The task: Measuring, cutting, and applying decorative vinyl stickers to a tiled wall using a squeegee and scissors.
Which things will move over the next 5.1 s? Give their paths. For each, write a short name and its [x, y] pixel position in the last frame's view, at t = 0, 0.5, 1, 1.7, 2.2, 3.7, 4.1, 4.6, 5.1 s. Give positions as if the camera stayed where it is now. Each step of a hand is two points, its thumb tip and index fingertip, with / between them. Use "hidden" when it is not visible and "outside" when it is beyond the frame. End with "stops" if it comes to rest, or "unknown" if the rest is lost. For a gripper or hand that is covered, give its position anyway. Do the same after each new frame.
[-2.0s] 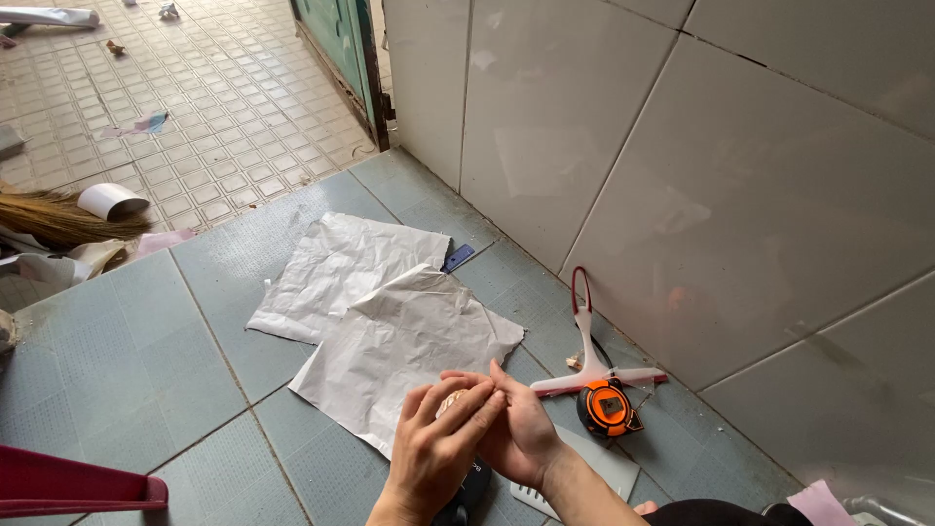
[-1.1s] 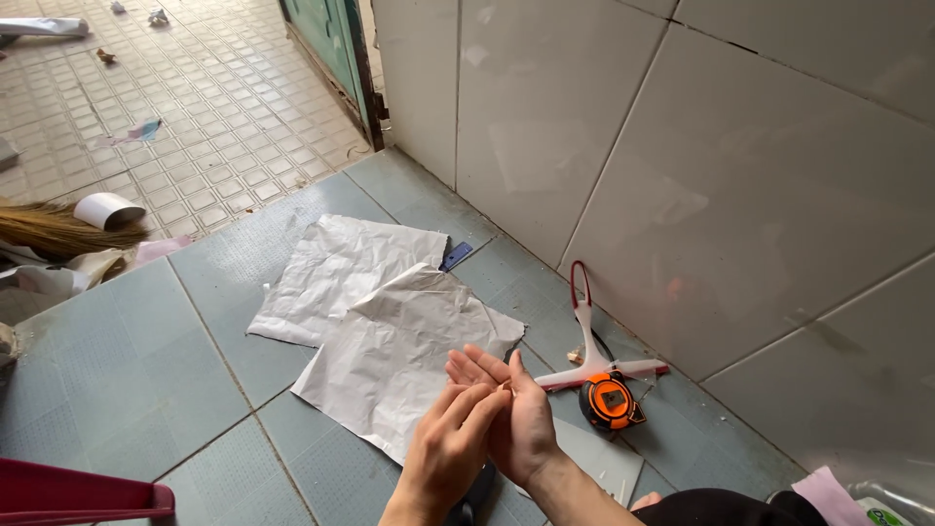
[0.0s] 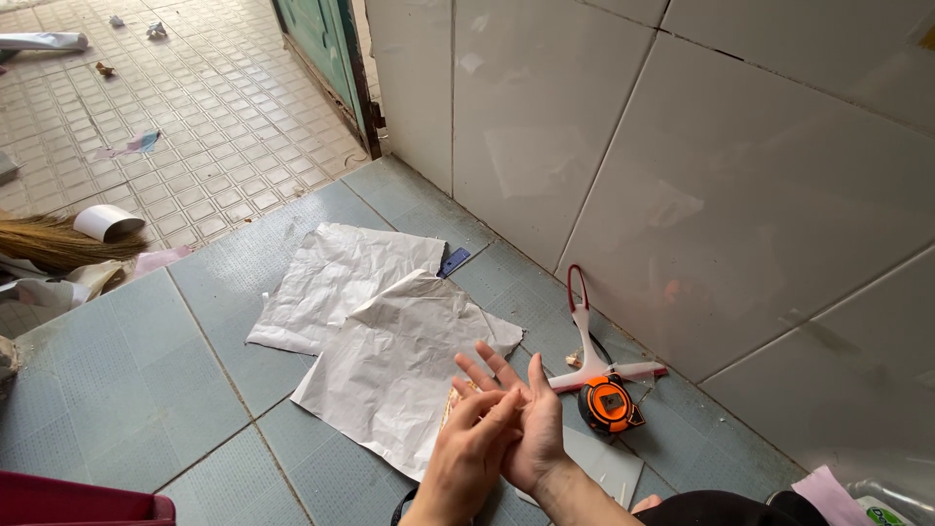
crumpled white backing sheet: [340, 281] [340, 281] [340, 281] [340, 281] [340, 281] [340, 281] [340, 281] [340, 281] [355, 254]
crumpled white backing sheet: [402, 362] [402, 362] [402, 362] [402, 362] [402, 362] [407, 350] [406, 349] [417, 351] [417, 351]
orange and white patterned scrap: [449, 411] [449, 411] [449, 411] [449, 411] [449, 411] [449, 411] [458, 383] stops
left hand: [511, 429]/[520, 393] [519, 425]/[522, 413] [502, 434]/[520, 408] [510, 426]/[521, 399] [512, 437]/[531, 397] [425, 396]/[428, 388] [426, 401]/[425, 393] [326, 345]/[324, 341] [301, 315]/[254, 312]
right hand: [544, 354]/[479, 344] [564, 345]/[491, 337] [527, 348]/[460, 357] [547, 341]/[478, 349] [558, 347]/[495, 338] [496, 374]/[493, 396] [464, 399]/[462, 413] [475, 390]/[497, 369] [431, 482]/[429, 466]

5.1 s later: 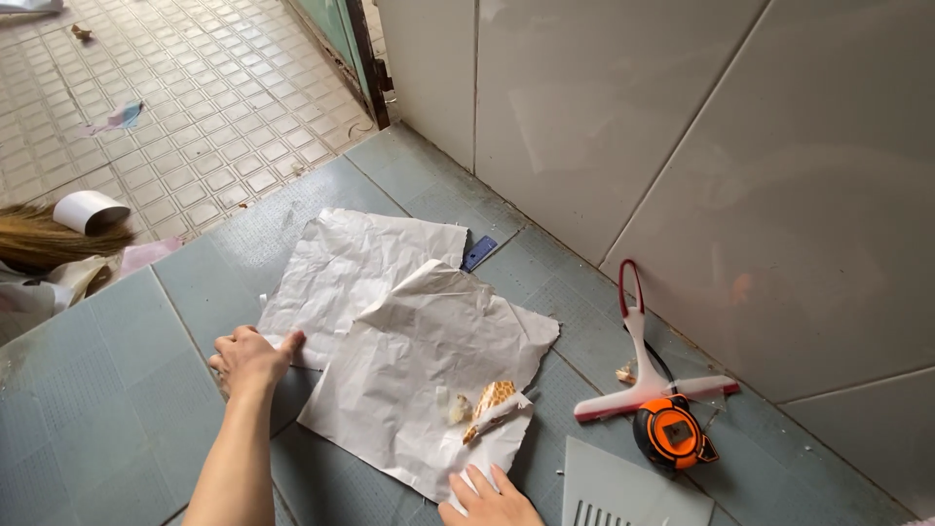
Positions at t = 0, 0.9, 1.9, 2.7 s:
crumpled white backing sheet: [355, 275] [337, 311] [441, 398] [447, 402]
crumpled white backing sheet: [431, 373] [431, 373] [431, 373] [454, 494]
left hand: [297, 331]/[244, 328] [235, 344]/[248, 332] [364, 406]/[319, 360] [431, 447]/[456, 414]
right hand: [454, 523]/[450, 502] [527, 396]/[513, 367] [467, 465]/[458, 423] [625, 429]/[610, 381]

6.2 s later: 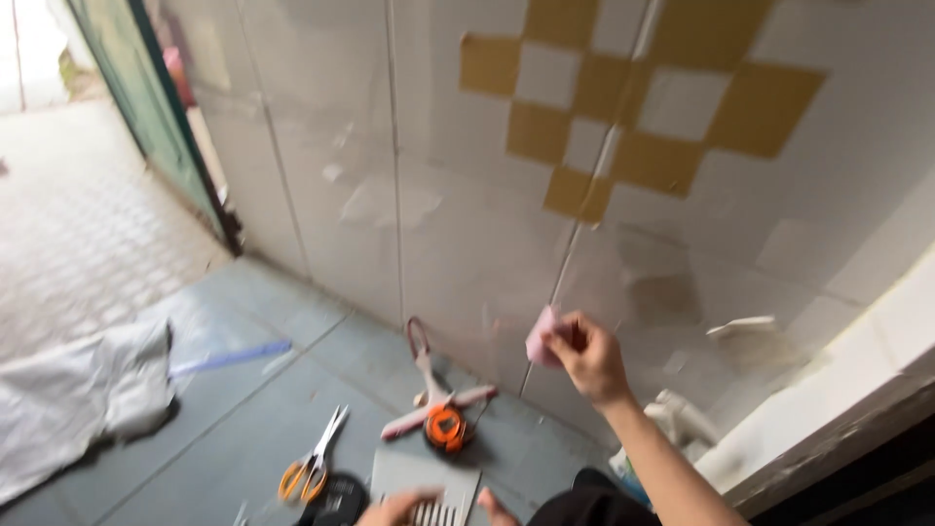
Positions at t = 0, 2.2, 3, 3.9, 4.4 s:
pink vinyl piece: [544, 338] [368, 408] [410, 437] [407, 461] [412, 472]
right hand: [546, 339]/[550, 343] [606, 481]/[602, 285] [428, 396]/[412, 405] [422, 468]/[444, 446] [419, 473]/[449, 442]

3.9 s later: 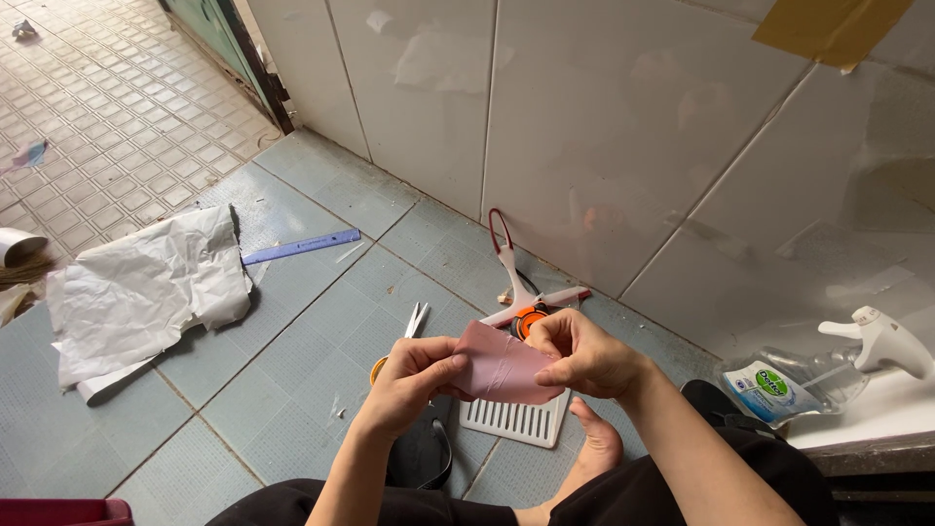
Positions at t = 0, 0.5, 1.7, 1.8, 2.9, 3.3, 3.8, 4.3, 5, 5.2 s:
pink vinyl piece: [507, 365] [513, 376] [485, 365] [488, 365] [476, 351] [488, 332] [523, 301] [526, 312] [496, 346] [498, 367]
orange-handled scissors: [405, 339] [405, 339] [405, 339] [405, 339] [405, 339] [406, 352] [409, 346] [450, 336] [431, 339] [438, 343]
left hand: [460, 357]/[480, 352] [465, 366]/[486, 359] [441, 358]/[457, 347] [444, 362]/[460, 348] [431, 344]/[434, 333] [408, 365]/[393, 339] [404, 369]/[393, 353] [485, 358]/[476, 322] [474, 358]/[454, 335] [477, 373]/[460, 346]
right hand: [542, 379]/[561, 356] [533, 382]/[564, 350] [522, 370]/[540, 356] [526, 382]/[552, 360] [532, 335]/[527, 329] [538, 316]/[535, 302] [555, 309]/[558, 311] [560, 305]/[564, 291] [539, 322]/[530, 283] [531, 345]/[512, 307]

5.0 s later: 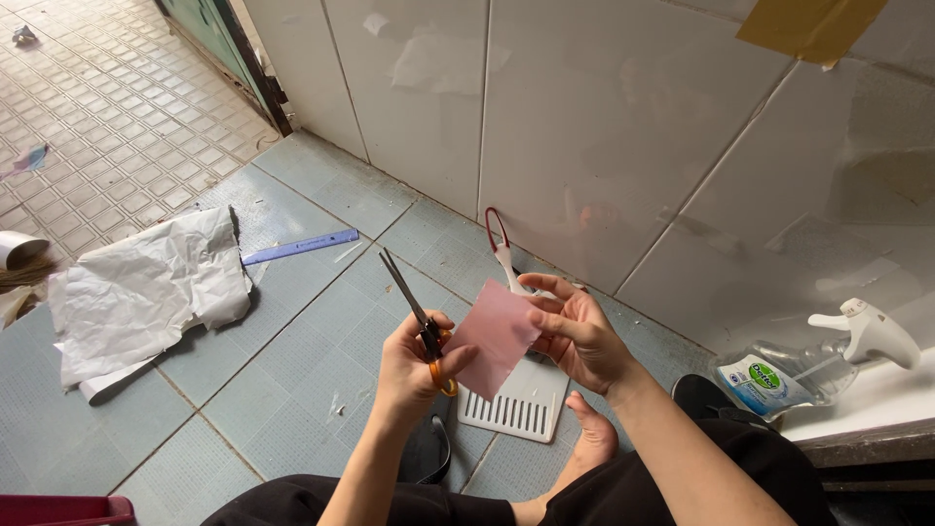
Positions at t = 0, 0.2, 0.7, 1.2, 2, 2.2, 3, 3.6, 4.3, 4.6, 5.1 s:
pink vinyl piece: [492, 339] [494, 360] [499, 365] [515, 323] [542, 290] [537, 290] [535, 291] [536, 292] [537, 290] [538, 298] [505, 325]
orange-handled scissors: [428, 330] [435, 335] [438, 337] [441, 332] [503, 370] [503, 366] [500, 362] [501, 357] [498, 359] [487, 352] [431, 329]
left hand: [471, 350]/[451, 328] [474, 365]/[457, 339] [477, 370]/[461, 346] [481, 366]/[466, 331] [522, 406]/[515, 354] [523, 396]/[511, 350] [518, 389]/[507, 354] [519, 385]/[508, 357] [518, 385]/[504, 357] [495, 379]/[489, 342] [471, 343]/[459, 323]
right hand: [535, 314]/[526, 277] [526, 337]/[508, 301] [518, 346]/[506, 324] [523, 322]/[517, 314] [551, 286]/[547, 279] [550, 287]/[547, 280] [548, 288]/[544, 282] [548, 287]/[546, 280] [548, 286]/[545, 286] [555, 296]/[554, 290] [545, 348]/[521, 342]

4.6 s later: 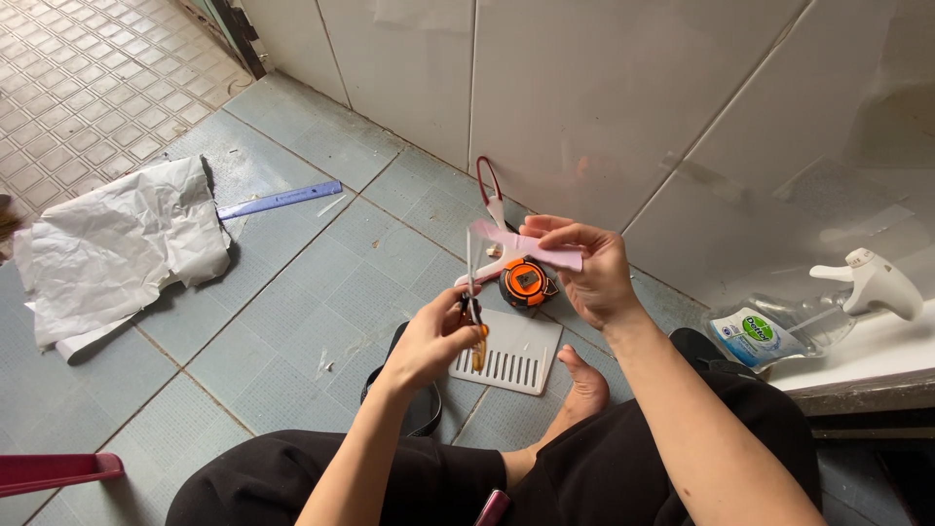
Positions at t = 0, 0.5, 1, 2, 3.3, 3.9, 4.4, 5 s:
pink vinyl piece: [526, 247] [492, 275] [498, 282] [521, 253] [520, 253] [521, 253] [513, 261] [514, 261]
orange-handled scissors: [473, 304] [414, 281] [424, 281] [481, 320] [478, 315] [479, 315] [474, 309] [472, 309]
left hand: [482, 331]/[476, 294] [456, 294]/[443, 275] [462, 297]/[449, 280] [497, 349]/[482, 322] [498, 343]/[488, 320] [500, 344]/[487, 312] [497, 339]/[482, 307] [495, 339]/[483, 303]
right hand: [544, 244]/[543, 238] [533, 299]/[508, 292] [495, 281]/[492, 268] [516, 253]/[523, 244] [518, 256]/[519, 247] [517, 254]/[521, 242] [509, 261]/[512, 254] [510, 261]/[511, 252]

